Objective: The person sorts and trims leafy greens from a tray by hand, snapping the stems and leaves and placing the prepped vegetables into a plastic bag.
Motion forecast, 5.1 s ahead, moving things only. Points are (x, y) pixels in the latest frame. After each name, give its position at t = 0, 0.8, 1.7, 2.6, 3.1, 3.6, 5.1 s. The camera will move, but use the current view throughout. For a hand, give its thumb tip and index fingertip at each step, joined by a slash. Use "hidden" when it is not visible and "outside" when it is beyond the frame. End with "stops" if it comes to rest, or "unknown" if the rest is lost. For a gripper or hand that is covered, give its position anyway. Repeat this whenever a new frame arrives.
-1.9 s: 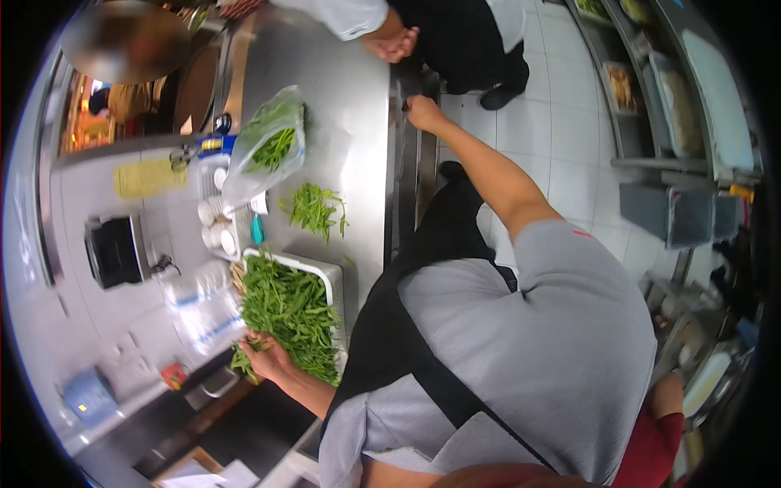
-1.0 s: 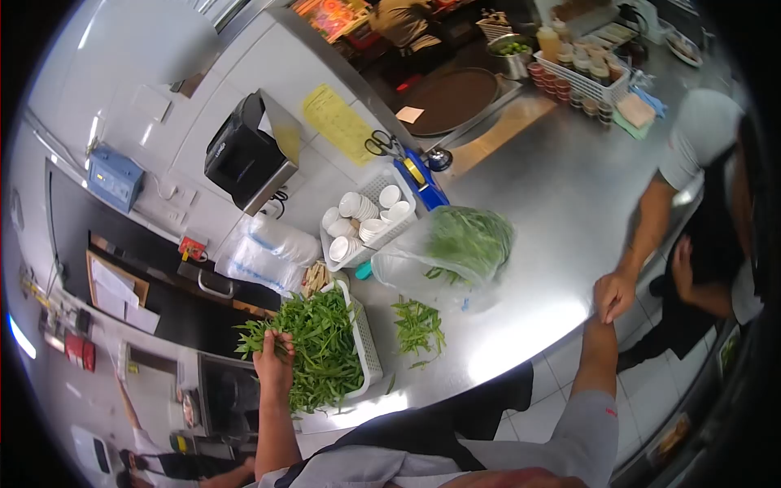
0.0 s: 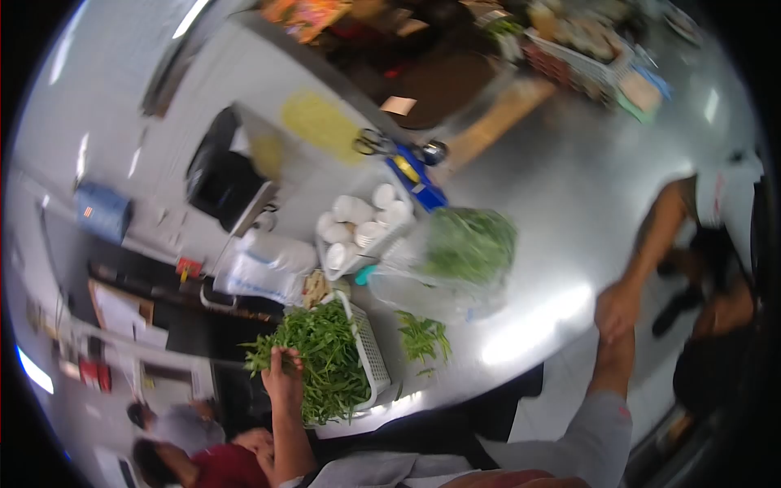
small paper booklet: hidden (595, 411) (462, 305) stops
bunch of leafy green stems: (267, 354) (253, 356) (269, 367) (412, 318) (412, 304) (450, 256) hidden
left hand: (272, 349)/(282, 349) (255, 351)/(263, 350) (265, 360)/(275, 355) (377, 339)/(378, 326) (372, 306)/(371, 296) (376, 291)/(374, 267) (282, 376)/(289, 372)
right hand: (617, 299)/(623, 297) (635, 376)/(652, 368) (645, 306)/(644, 294) (409, 322)/(402, 312) (409, 309)/(403, 302) (460, 252)/(460, 237) (294, 367)/(284, 347)

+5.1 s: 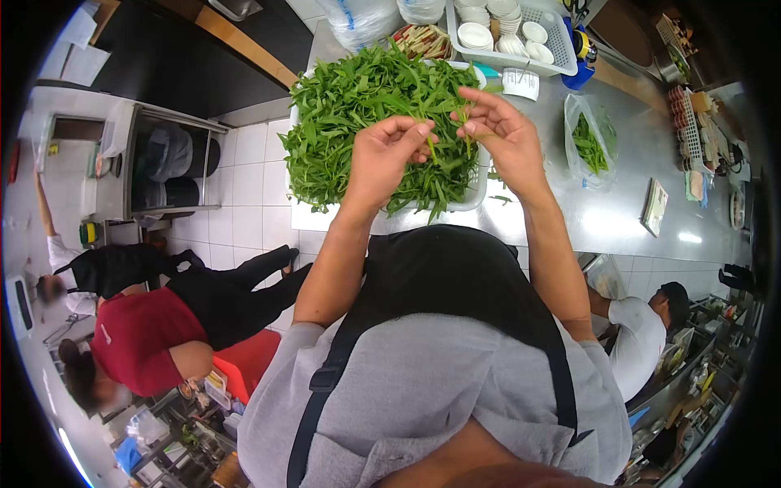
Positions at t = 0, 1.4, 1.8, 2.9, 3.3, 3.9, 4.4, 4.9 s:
bunch of leafy green stems: (430, 137) (449, 130) (475, 125) (498, 140) (485, 127) (362, 98) (356, 107) (363, 114)
left hand: (424, 127)/(429, 126) (437, 116)/(438, 121) (463, 118)/(471, 123) (499, 148)/(494, 136) (472, 112)/(472, 110) (383, 106)/(388, 98) (371, 107)/(374, 122) (374, 109)/(383, 125)
right hand: (469, 126)/(463, 91) (479, 147)/(481, 146) (506, 155)/(506, 153) (529, 155)/(525, 153) (509, 161)/(508, 154) (501, 144)/(498, 138) (487, 104)/(488, 100) (516, 124)/(517, 114)

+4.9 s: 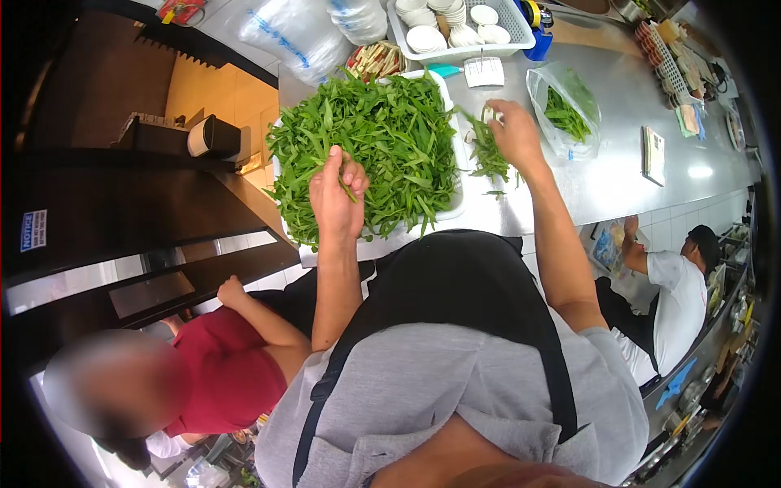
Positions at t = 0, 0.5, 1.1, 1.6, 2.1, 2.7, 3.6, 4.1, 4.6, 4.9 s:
bunch of leafy green stems: (325, 156) (335, 153) (398, 110) (415, 103) (460, 114) (440, 104) (369, 99) (409, 108) (401, 115) (445, 114)
leafy green sprig: (483, 129) (467, 110) (454, 105) (442, 100) (489, 125) hidden hidden hidden hidden hidden
left hand: (333, 149)/(346, 161) (346, 149)/(356, 162) (431, 118)/(432, 118) (426, 105)/(429, 99) (489, 124)/(487, 122) (478, 106)/(477, 107) (382, 89)/(395, 106) (426, 102)/(439, 128) (422, 108)/(443, 118) (479, 133)/(479, 135)
right hand: (482, 117)/(481, 106) (480, 99)/(476, 92) (491, 84)/(480, 75) (459, 126)/(460, 128) (509, 148)/(501, 142) (508, 147)/(514, 144) (499, 142)/(497, 136) (495, 147)/(504, 151) (507, 140)/(508, 137) (517, 135)/(516, 133)

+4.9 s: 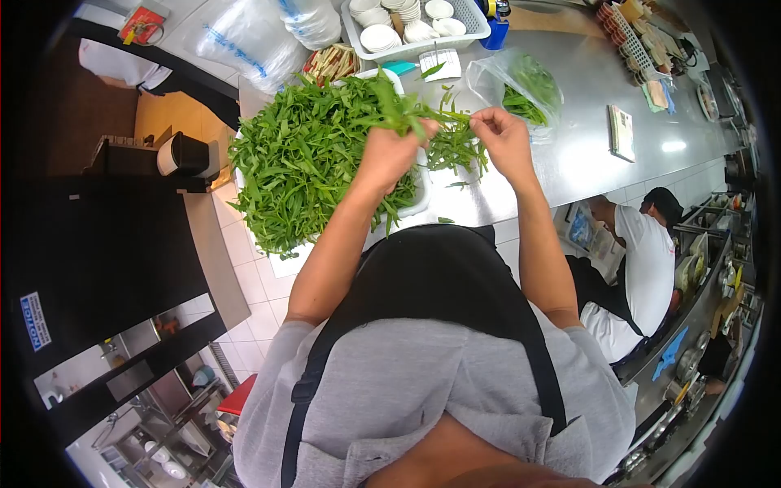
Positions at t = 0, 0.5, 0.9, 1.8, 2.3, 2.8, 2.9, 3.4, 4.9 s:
bunch of leafy green stems: (397, 110) (373, 99) (391, 105) (439, 97) (442, 97) (566, 105) (597, 121) (526, 85) hidden
left hand: (432, 125)/(433, 128) (407, 103)/(408, 105) (418, 114)/(418, 115) (462, 104)/(471, 106) (461, 108)/(466, 105) (498, 105)/(497, 81) (491, 97)/(488, 83) (510, 81)/(509, 52) (372, 193)/(367, 177)
right hand: (473, 124)/(472, 122) (475, 146)/(474, 140) (479, 143)/(480, 141) (489, 132)/(487, 126) (462, 133)/(461, 109) (562, 122)/(552, 116) (582, 127)/(571, 121) (544, 92)/(544, 91) (399, 152)/(405, 142)

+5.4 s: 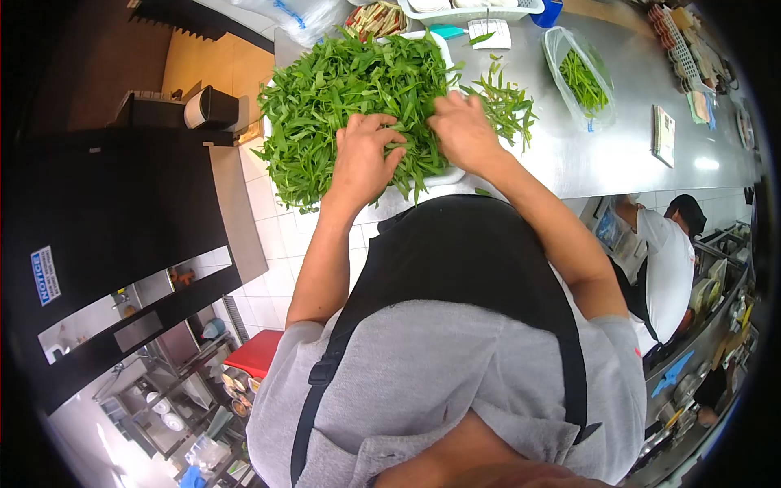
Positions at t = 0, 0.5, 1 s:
long leafy green sprig: (430, 112) (476, 74) (467, 74)
left hand: (401, 153)/(400, 142) (433, 129)/(424, 104) (465, 97)/(470, 98)
right hand: (439, 134)/(439, 126) (480, 85)/(469, 73) (517, 91)/(517, 77)

